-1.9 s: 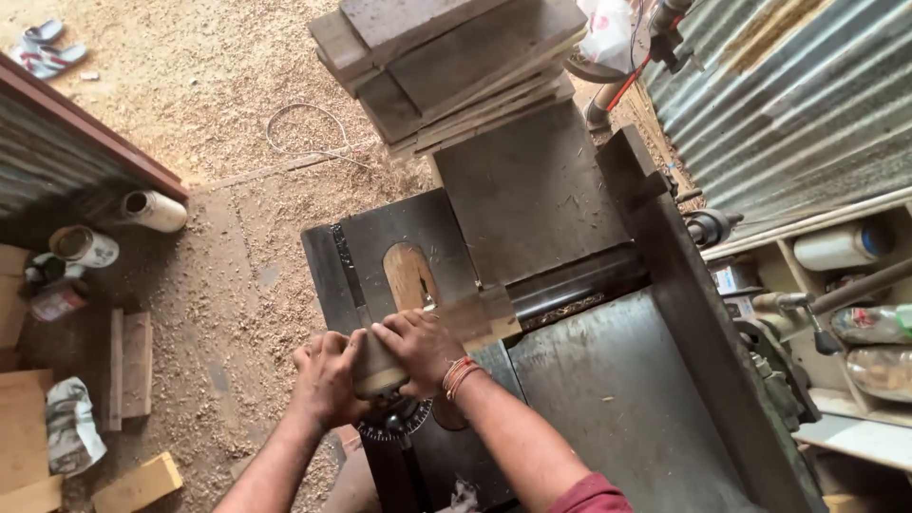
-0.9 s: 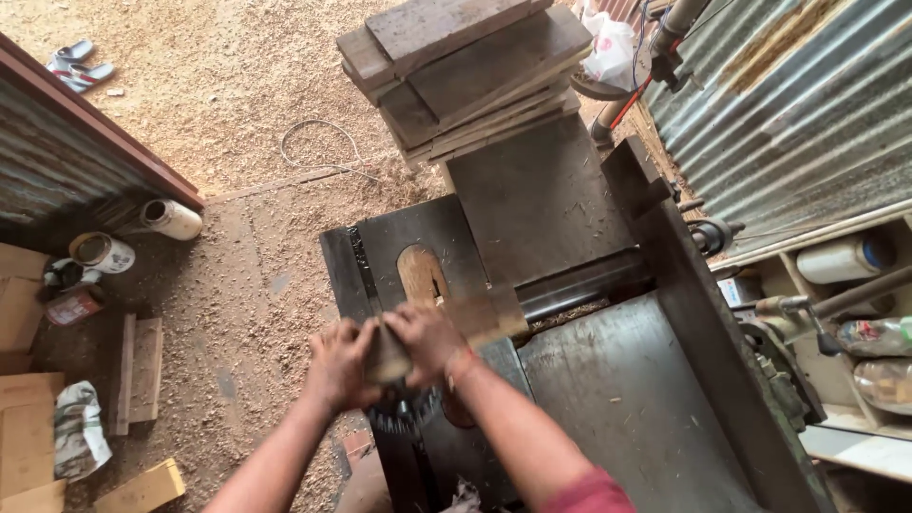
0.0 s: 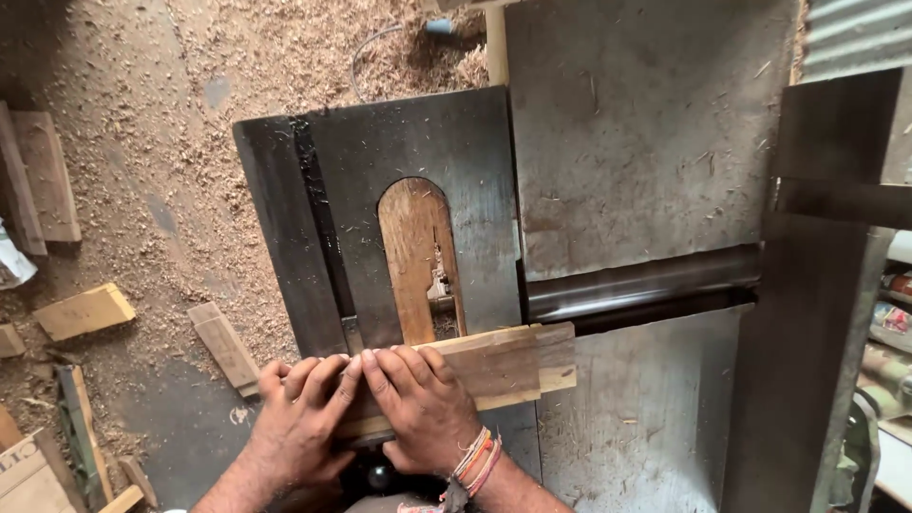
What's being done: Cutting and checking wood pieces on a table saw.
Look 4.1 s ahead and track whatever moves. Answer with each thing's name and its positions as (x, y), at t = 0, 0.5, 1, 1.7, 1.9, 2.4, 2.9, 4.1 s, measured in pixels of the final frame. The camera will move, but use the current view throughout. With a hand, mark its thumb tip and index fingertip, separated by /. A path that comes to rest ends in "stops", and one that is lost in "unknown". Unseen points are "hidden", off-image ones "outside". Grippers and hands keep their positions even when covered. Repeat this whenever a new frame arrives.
wooden plank with pale yellow edge: (435, 380) (434, 372) (433, 360) (411, 382) (378, 469) outside (395, 455) (403, 377)
black miter gauge with dial and knob: (378, 467) (378, 464) (375, 491) outside outside outside outside outside
left hand: (350, 453)/(360, 358) (347, 445)/(361, 346) (343, 429)/(355, 330) (324, 420)/(327, 345) (324, 487)/(312, 468) outside (339, 464)/(315, 412) (333, 429)/(328, 352)
right hand: (390, 431)/(371, 352) (392, 427)/(371, 345) (386, 417)/(365, 336) (358, 437)/(330, 378) (354, 509)/(329, 500) outside (429, 475)/(452, 446) (376, 436)/(364, 361)

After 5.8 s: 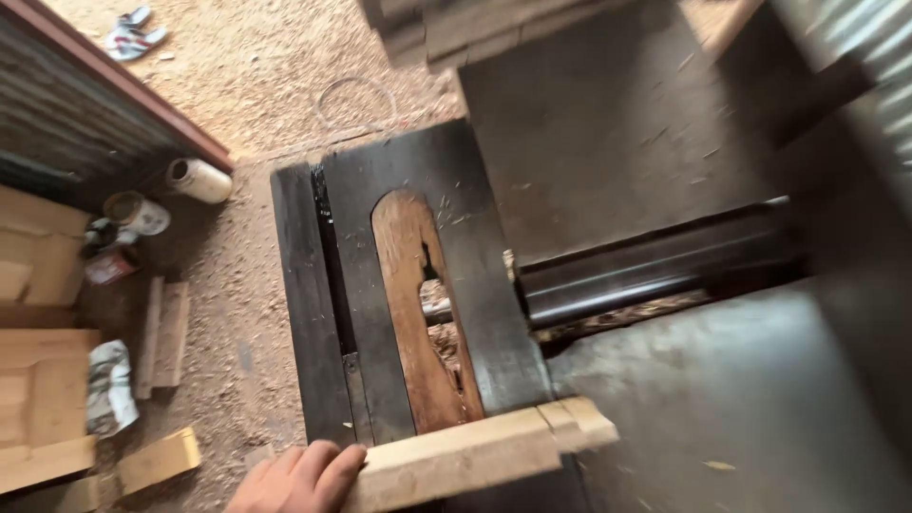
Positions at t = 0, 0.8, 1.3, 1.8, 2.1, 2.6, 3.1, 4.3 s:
wooden plank with pale yellow edge: (435, 459) (408, 421) (381, 393) (395, 361) (396, 348) (401, 343) (393, 412) (410, 411)
black miter gauge with dial and knob: hidden (368, 506) (313, 498) (327, 434) (331, 422) (340, 438) outside outside
left hand: (340, 487)/(357, 440) (355, 487)/(351, 384) (317, 488)/(328, 372) (320, 445)/(332, 344) (320, 433)/(328, 330) (323, 424)/(331, 323) (323, 492)/(327, 377) (345, 504)/(345, 385)

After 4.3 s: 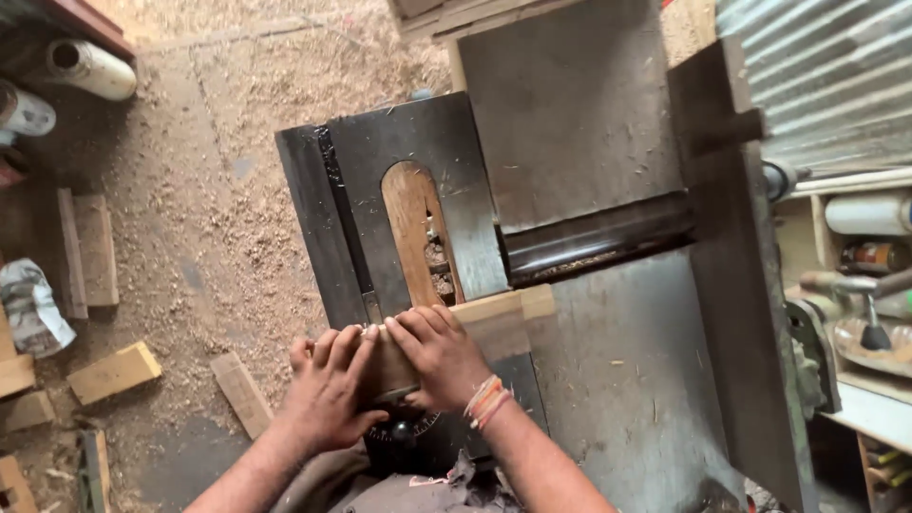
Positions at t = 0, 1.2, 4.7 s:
wooden plank with pale yellow edge: (430, 345) (433, 408) hidden
black miter gauge with dial and knob: (402, 422) (397, 369) hidden
left hand: (383, 409)/(373, 327) (372, 383)/(373, 308) outside
right hand: (403, 396)/(389, 320) (404, 348)/(387, 283) (485, 396)/(496, 388)

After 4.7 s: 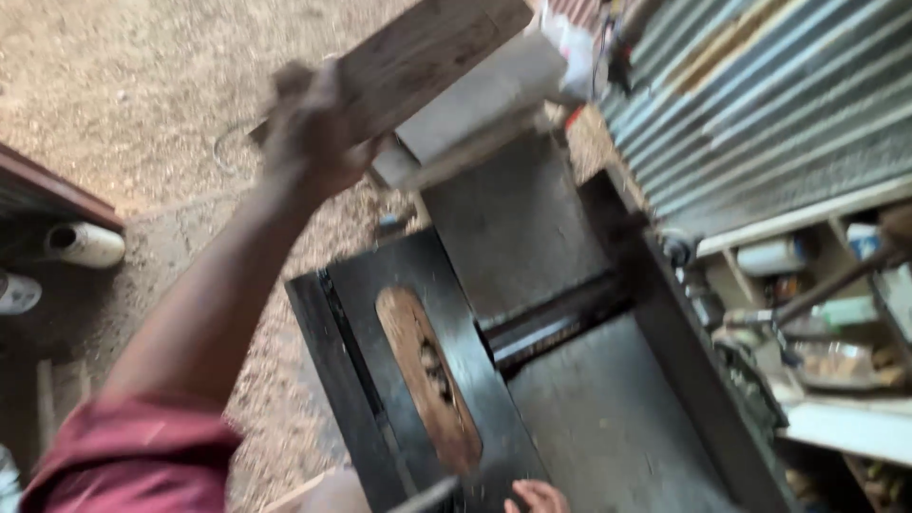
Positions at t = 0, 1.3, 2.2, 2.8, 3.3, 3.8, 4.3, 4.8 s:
reddish-brown wooden plank: (399, 71) (433, 442) outside (436, 480) (453, 431) (456, 411) stops
black miter gauge with dial and knob: hidden outside outside outside (447, 478) (461, 456) (476, 503) outside
left hand: (377, 145)/(333, 70) (413, 505)/(426, 440) outside outside/(385, 454) (412, 507)/(403, 427) (408, 491)/(402, 405) (406, 486)/(400, 399) (410, 488)/(401, 398)
right hand: (509, 496)/(518, 484) (444, 484)/(429, 432) outside (454, 507)/(427, 444) (438, 485)/(420, 416) (430, 470)/(417, 396) (431, 467)/(413, 395) (434, 478)/(416, 396)

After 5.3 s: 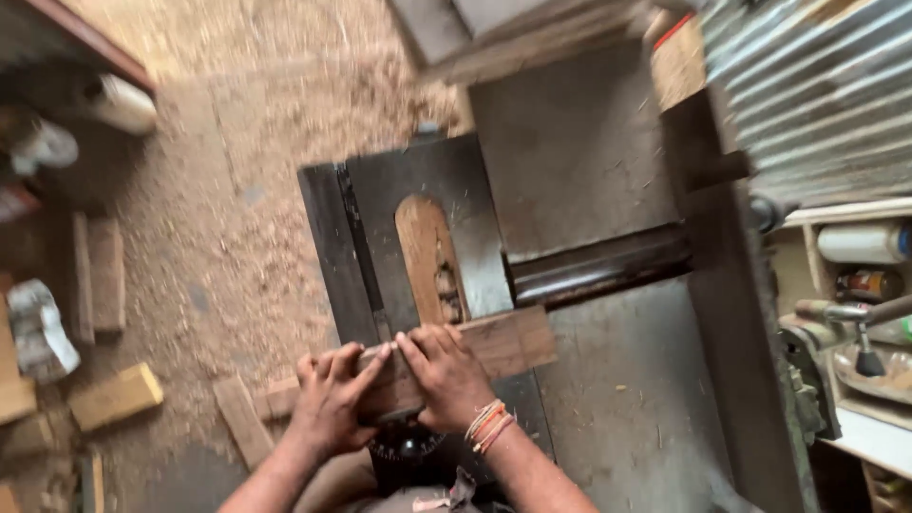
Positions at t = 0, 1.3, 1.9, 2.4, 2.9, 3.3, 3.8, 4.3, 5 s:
reddish-brown wooden plank: (435, 361) (435, 337) (434, 309) (434, 300) (378, 434) (370, 388) (360, 391) (420, 414) (419, 356)
black miter gauge with dial and knob: (405, 436) (401, 353) (404, 344) (398, 432) outside outside outside outside (391, 490)
left hand: (376, 432)/(386, 346) (370, 411)/(391, 331) (366, 378)/(386, 296) (365, 363)/(381, 278) (319, 464)/(291, 459) (334, 429)/(325, 357) (354, 438)/(336, 368) (386, 477)/(375, 385) (364, 412)/(370, 334)
right hand: (421, 410)/(403, 339) (412, 358)/(396, 297) (399, 345)/(394, 280) (396, 359)/(381, 282) (386, 459)/(379, 456) (390, 407)/(392, 387) (470, 419)/(515, 384) (418, 457)/(410, 397) (398, 412)/(384, 331)

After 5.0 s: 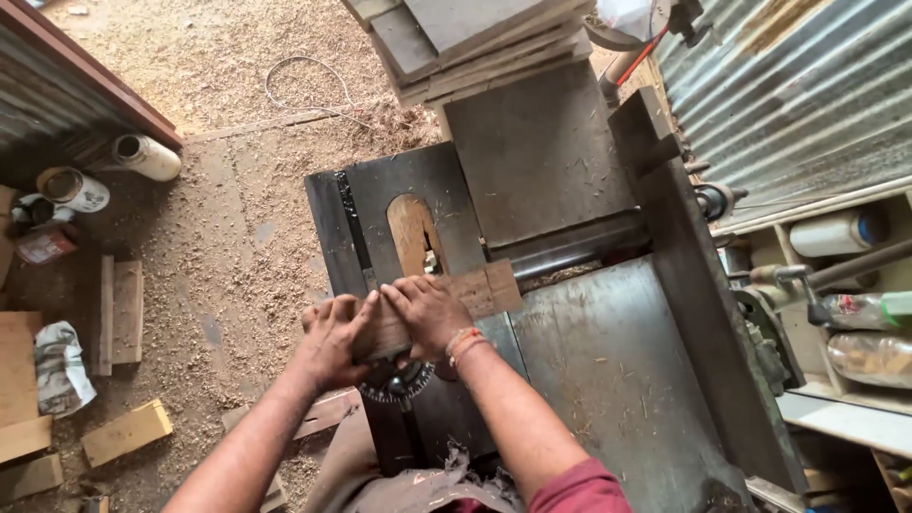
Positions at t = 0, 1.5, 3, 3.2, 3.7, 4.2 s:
reddish-brown wooden plank: (420, 312) (417, 375) (419, 318) (416, 319) (420, 299) (427, 337)
black miter gauge with dial and knob: (395, 378) hidden (395, 367) (368, 371) (378, 346) (393, 392)
left hand: (372, 371)/(374, 295) (354, 396)/(368, 361) (386, 390)/(374, 300) (368, 375)/(376, 310) (373, 353)/(380, 292) (380, 378)/(390, 359)

